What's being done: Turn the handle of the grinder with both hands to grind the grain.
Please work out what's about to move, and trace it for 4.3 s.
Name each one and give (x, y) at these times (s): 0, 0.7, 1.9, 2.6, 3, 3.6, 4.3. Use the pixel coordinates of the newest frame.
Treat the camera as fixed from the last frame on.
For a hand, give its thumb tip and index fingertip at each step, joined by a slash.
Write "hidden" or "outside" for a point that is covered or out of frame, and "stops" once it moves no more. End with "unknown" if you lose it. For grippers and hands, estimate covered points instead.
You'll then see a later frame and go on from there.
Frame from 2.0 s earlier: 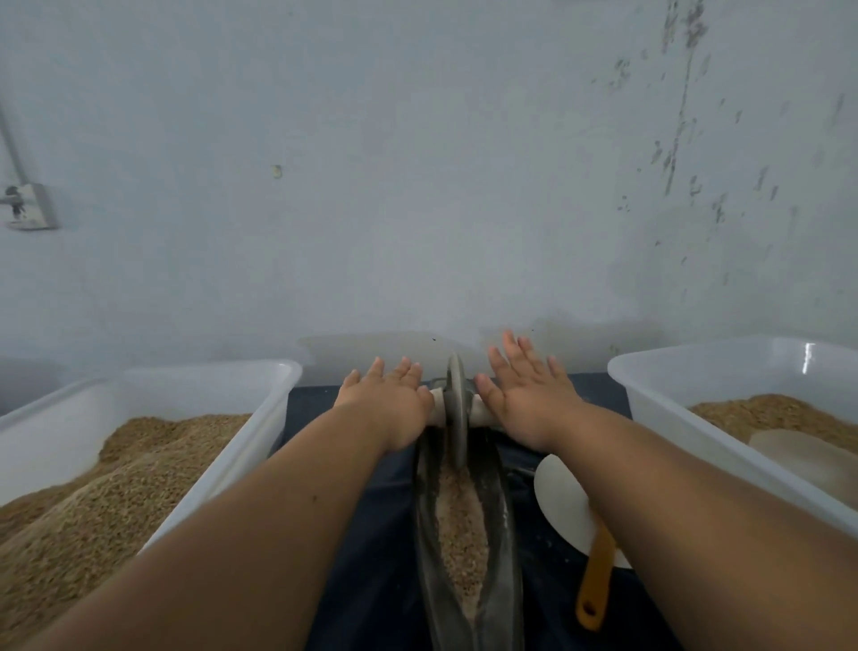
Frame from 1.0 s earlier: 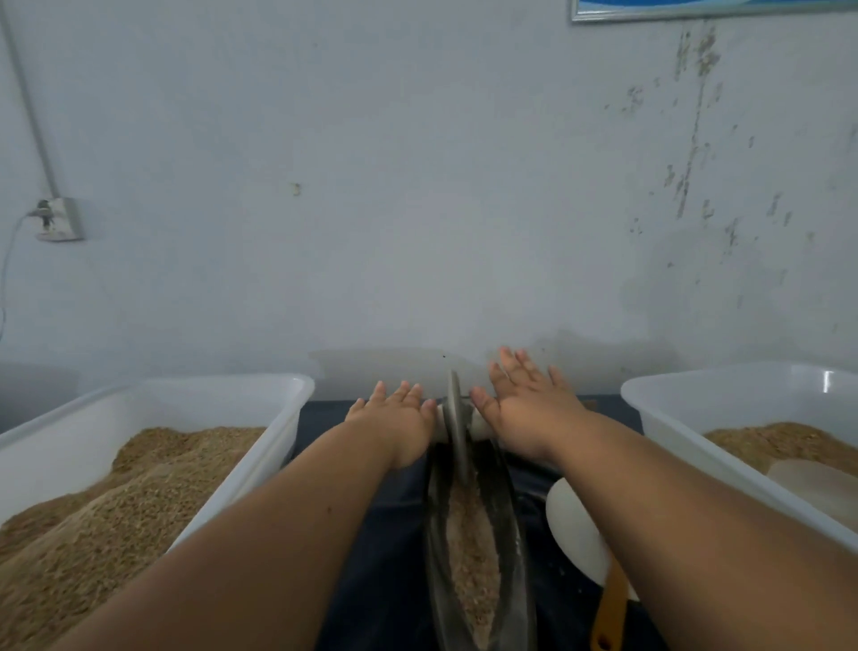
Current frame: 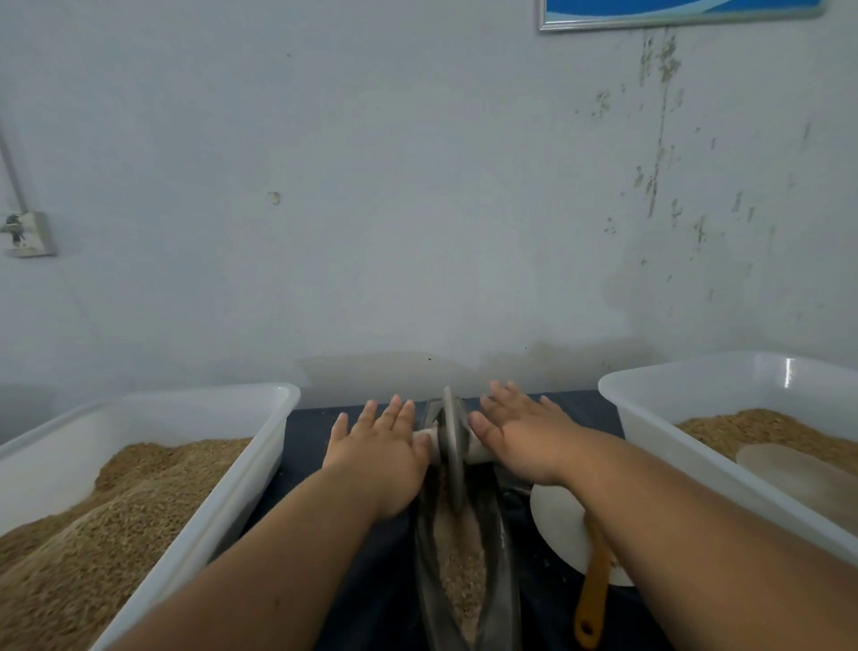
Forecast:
metal grinding wheel with axle handles: (453, 446) (455, 494) (453, 490) (444, 454) (449, 500) (443, 425) (454, 464)
left hand: (421, 429)/(410, 396) (418, 511)/(405, 440) (414, 502)/(406, 437) (411, 445)/(403, 410) (404, 522)/(402, 451) (410, 411)/(402, 386) (412, 462)/(407, 414)
right hand: (472, 416)/(481, 392) (487, 481)/(483, 444) (481, 476)/(480, 444) (462, 420)/(467, 406) (482, 491)/(476, 442) (458, 391)/(468, 360) (473, 436)/(476, 412)

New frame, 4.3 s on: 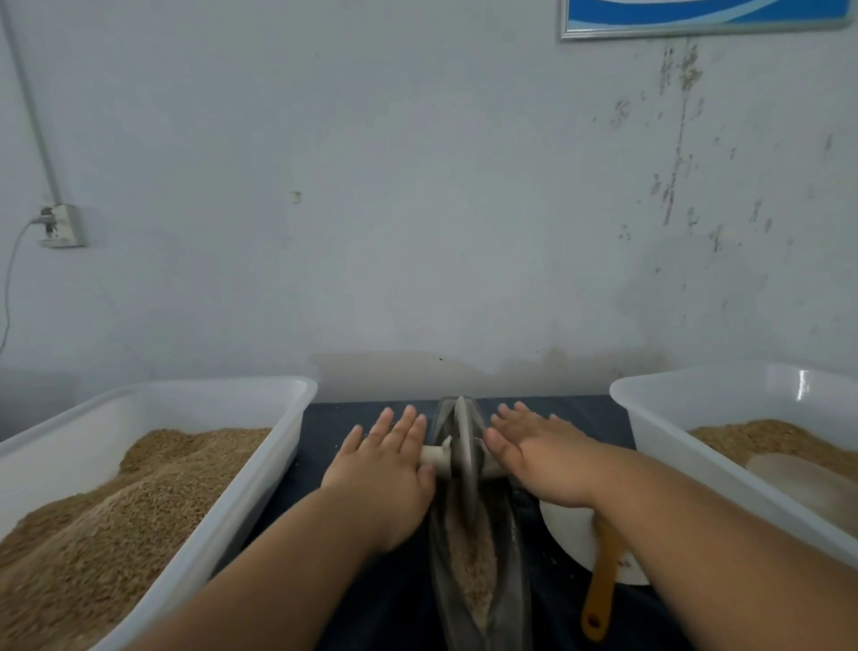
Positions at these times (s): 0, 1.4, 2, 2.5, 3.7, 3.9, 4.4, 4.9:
metal grinding wheel with axle handles: (466, 460) (458, 421) (464, 492) (454, 429) (452, 430) (457, 454) (464, 471) (457, 448)
left hand: (427, 456)/(422, 410) (426, 403)/(415, 377) (422, 506)/(417, 439) (424, 414)/(414, 386) (421, 418)/(412, 389) (423, 444)/(415, 407) (425, 472)/(415, 422) (424, 438)/(415, 402)
right hand: (486, 433)/(489, 411) (473, 394)/(488, 363) (493, 485)/(491, 440) (468, 400)/(483, 369) (462, 398)/(478, 371) (471, 429)/(482, 402) (478, 454)/(487, 431) (471, 424)/(477, 407)

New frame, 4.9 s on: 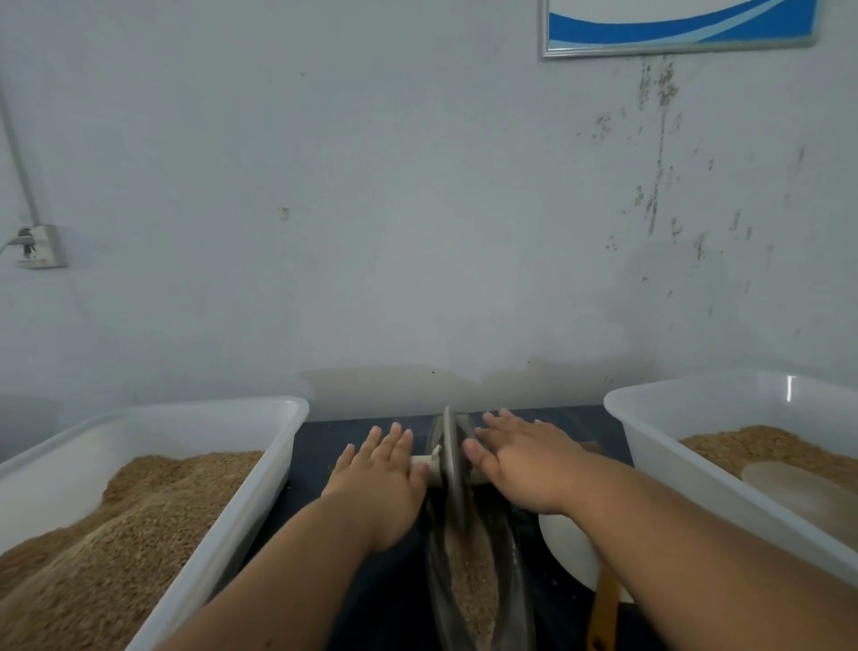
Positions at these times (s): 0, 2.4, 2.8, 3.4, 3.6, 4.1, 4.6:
metal grinding wheel with axle handles: (453, 468) (467, 483) (465, 484) (465, 484) (464, 483) (444, 457) (460, 503)
right hand: (466, 444)/(472, 425) (485, 471)/(475, 462) (483, 474)/(471, 463) (482, 471)/(475, 461) (482, 470)/(476, 459) (455, 430)/(459, 410) (482, 480)/(474, 454)

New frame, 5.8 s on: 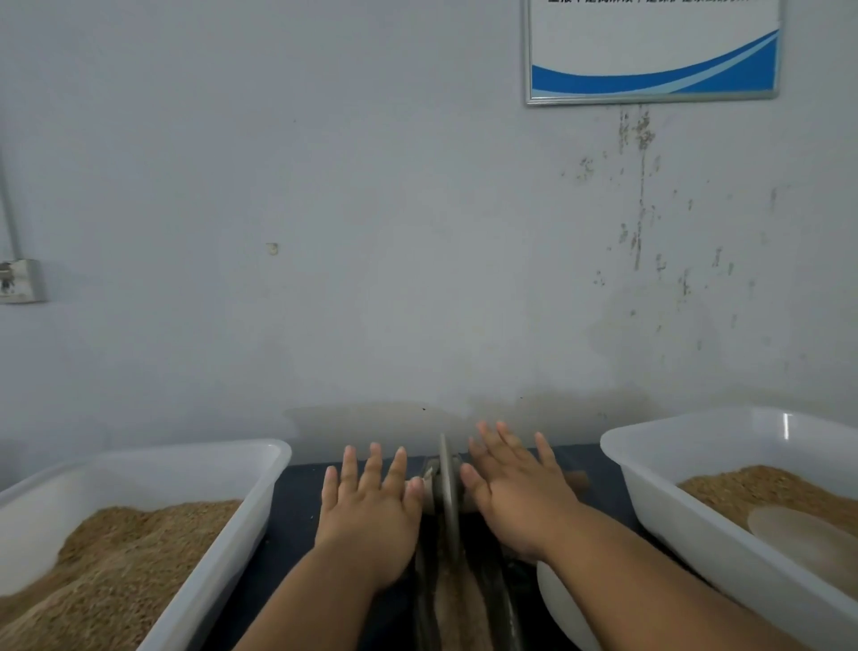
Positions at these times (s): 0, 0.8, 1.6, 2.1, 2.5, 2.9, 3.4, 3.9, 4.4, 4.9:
metal grinding wheel with axle handles: (449, 494) (453, 503) (451, 566) (453, 502) (451, 588) (444, 497) (452, 550) (449, 520) (447, 524) (456, 551)
left hand: (411, 477)/(398, 440) (411, 483)/(399, 443) (404, 569)/(394, 507) (415, 482)/(397, 446) (406, 600)/(393, 523) (407, 482)/(387, 442) (411, 558)/(394, 500) (405, 513)/(389, 462) (404, 516)/(396, 472) (410, 556)/(397, 492)
right hand: (462, 467)/(468, 436) (472, 471)/(472, 443) (476, 541)/(471, 496) (470, 477)/(476, 443) (481, 589)/(475, 514) (457, 466)/(468, 431) (463, 532)/(469, 483) (465, 493)/(470, 456) (460, 494)/(465, 461) (476, 531)/(473, 488)

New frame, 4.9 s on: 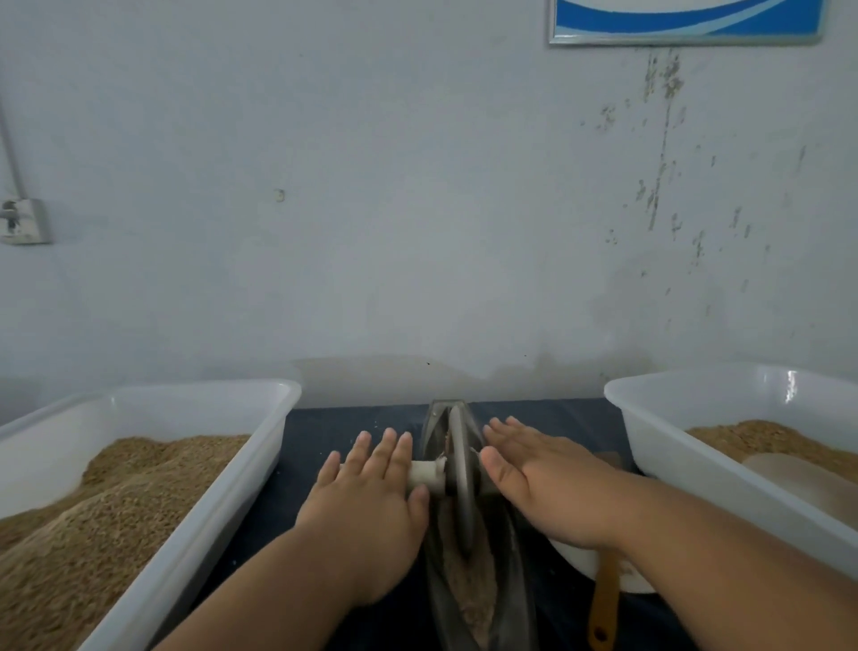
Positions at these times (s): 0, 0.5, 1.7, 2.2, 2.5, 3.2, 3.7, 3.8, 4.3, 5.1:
metal grinding wheel with axle handles: (461, 477) (452, 437) (446, 448) (461, 479) (453, 419) (469, 499) (452, 420) (450, 428) (468, 500) (460, 462)
left hand: (418, 479)/(406, 424) (418, 419)/(406, 390) (408, 441)/(401, 401) (414, 486)/(404, 426) (418, 399)/(403, 371) (427, 528)/(407, 446) (433, 401)/(400, 377) (430, 412)/(400, 387) (429, 527)/(407, 447) (426, 469)/(404, 415)
right hand: (482, 455)/(478, 423) (464, 408)/(471, 386) (458, 419)/(468, 393) (481, 464)/(478, 425) (466, 389)/(477, 361) (508, 500)/(486, 439) (463, 395)/(475, 368) (460, 405)/(472, 377) (492, 510)/(490, 441) (472, 455)/(478, 414)

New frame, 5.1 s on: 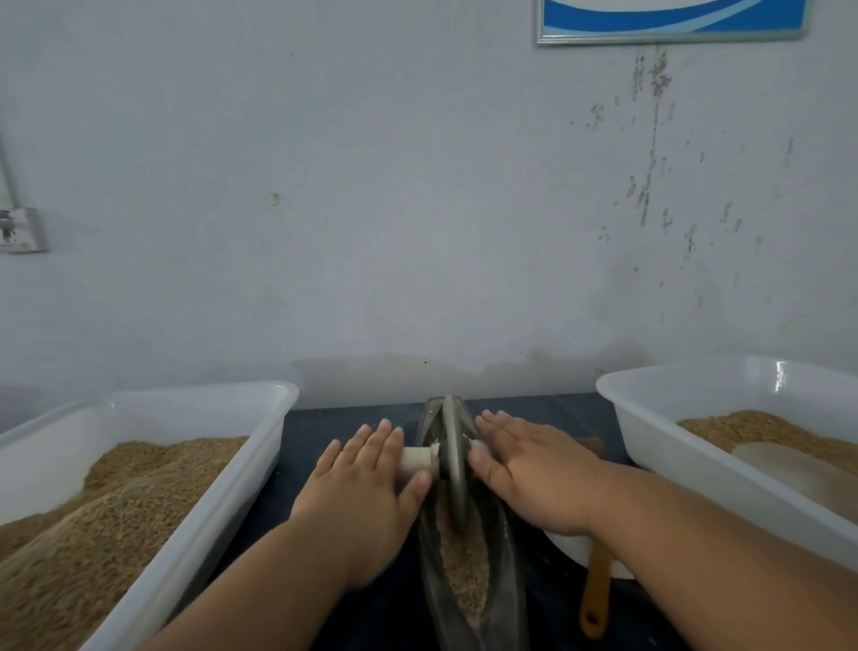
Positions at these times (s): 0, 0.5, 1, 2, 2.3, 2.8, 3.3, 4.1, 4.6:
metal grinding wheel with axle handles: (454, 460) (453, 460) (457, 437) (435, 431) (452, 471) (451, 440) (449, 459) (445, 423) (456, 490)
left hand: (421, 468)/(399, 415) (418, 467)/(394, 415) (433, 428)/(403, 395) (412, 424)/(386, 402) (422, 489)/(394, 431) (421, 432)/(395, 396) (427, 458)/(403, 416) (422, 405)/(396, 382) (427, 515)/(398, 442)
right hand: (466, 452)/(472, 413) (462, 443)/(471, 409) (467, 410)/(470, 395) (440, 404)/(452, 380) (467, 461)/(466, 423) (464, 409)/(464, 396) (467, 437)/(464, 410) (455, 392)/(463, 371) (482, 480)/(466, 435)

